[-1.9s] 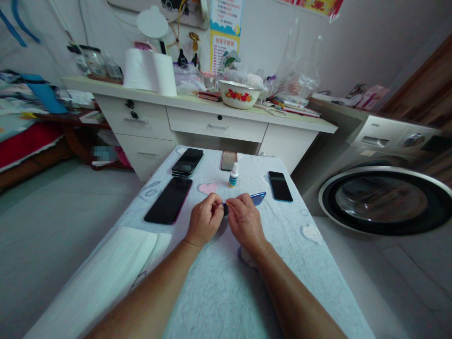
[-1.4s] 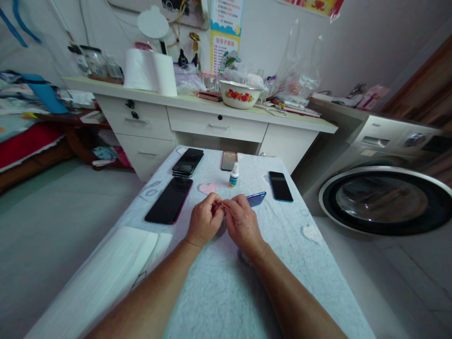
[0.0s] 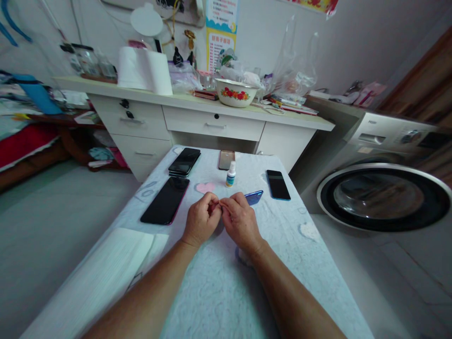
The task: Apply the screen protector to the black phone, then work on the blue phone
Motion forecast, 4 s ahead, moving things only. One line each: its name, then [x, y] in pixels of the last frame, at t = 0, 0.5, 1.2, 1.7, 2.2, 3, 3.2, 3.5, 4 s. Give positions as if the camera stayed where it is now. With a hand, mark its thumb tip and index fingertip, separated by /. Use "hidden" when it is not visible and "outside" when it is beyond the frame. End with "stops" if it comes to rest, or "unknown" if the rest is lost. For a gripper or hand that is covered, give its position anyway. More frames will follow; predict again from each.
right hand: [225, 208]/[218, 205] [242, 201]/[236, 197] [258, 193]/[252, 192] [261, 192]/[257, 190] [264, 192]/[260, 189] [265, 189]/[262, 190] [265, 192]/[263, 191] [265, 197]/[259, 196] [265, 194]/[261, 193]

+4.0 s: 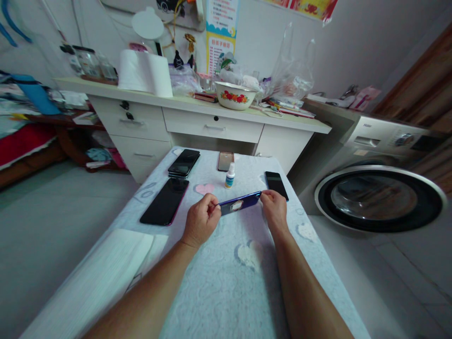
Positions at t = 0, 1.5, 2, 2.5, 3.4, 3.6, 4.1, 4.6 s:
right hand: [264, 196]/[260, 194] [261, 203]/[255, 204] [263, 196]/[259, 195] [264, 192]/[261, 191] [261, 203]/[255, 203] [262, 201]/[257, 200] [264, 192]/[261, 191] [263, 194]/[260, 192]

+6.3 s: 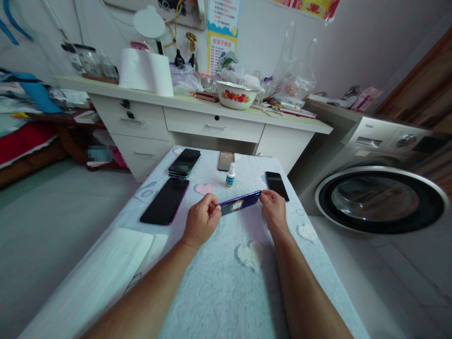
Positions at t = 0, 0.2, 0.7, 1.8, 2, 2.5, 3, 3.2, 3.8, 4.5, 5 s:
left hand: [218, 207]/[217, 208] [218, 208]/[217, 207] [218, 207]/[218, 208] [217, 206]/[217, 207] [217, 206]/[216, 206] [217, 206]/[217, 206] [219, 206]/[219, 206] [219, 205]/[220, 206] [224, 209]/[225, 210] [222, 208]/[223, 195] [225, 209]/[227, 202]

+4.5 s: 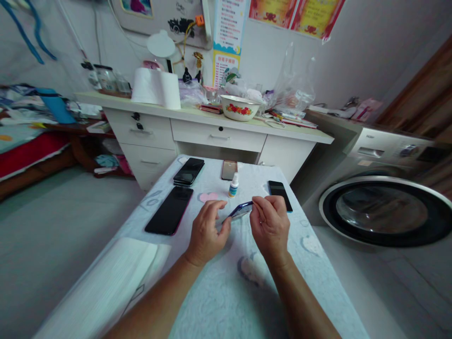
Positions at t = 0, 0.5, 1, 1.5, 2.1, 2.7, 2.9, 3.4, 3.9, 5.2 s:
left hand: [226, 219]/[227, 206] [229, 221]/[231, 214] [228, 221]/[232, 216] stops
right hand: [257, 207]/[251, 199] [249, 213]/[243, 203] [237, 225]/[230, 211] [245, 221]/[237, 209] [245, 221]/[238, 211] [251, 218]/[245, 207] [250, 218]/[245, 208] [248, 220]/[243, 209] [241, 226]/[233, 216] [250, 218]/[244, 208]

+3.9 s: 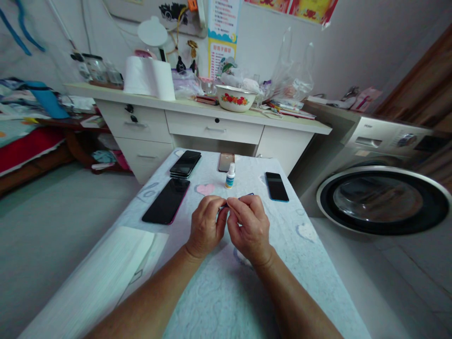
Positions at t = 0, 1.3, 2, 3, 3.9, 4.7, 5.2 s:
left hand: [226, 209]/[228, 205] [227, 210]/[229, 203] [224, 209]/[226, 204] [222, 207]/[222, 205] [220, 206]/[220, 203] [222, 207]/[223, 206] [218, 206]/[219, 203]
right hand: [235, 212]/[227, 201] [244, 204]/[238, 193] [234, 211]/[227, 199] [241, 205]/[234, 195] [246, 203]/[239, 193] [232, 213]/[223, 201] [246, 202]/[239, 193]

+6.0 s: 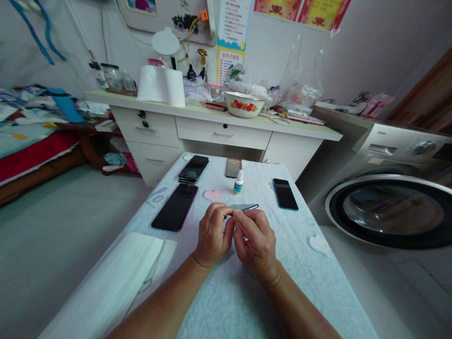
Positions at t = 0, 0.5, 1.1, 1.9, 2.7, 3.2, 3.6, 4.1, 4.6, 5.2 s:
blue phone: [237, 210] [238, 211] [240, 211] [237, 208] [237, 208] [243, 209] [242, 211] [246, 211] stops
left hand: [232, 218]/[234, 214] [232, 217]/[233, 214] [232, 216]/[232, 214] [229, 214]/[229, 212] [229, 213]/[229, 211] [233, 216]/[234, 214] [230, 220]/[231, 222] [228, 226]/[229, 227] stops
right hand: [240, 225]/[232, 213] [258, 212]/[252, 203] [262, 208]/[256, 202] [257, 211]/[251, 203] unknown

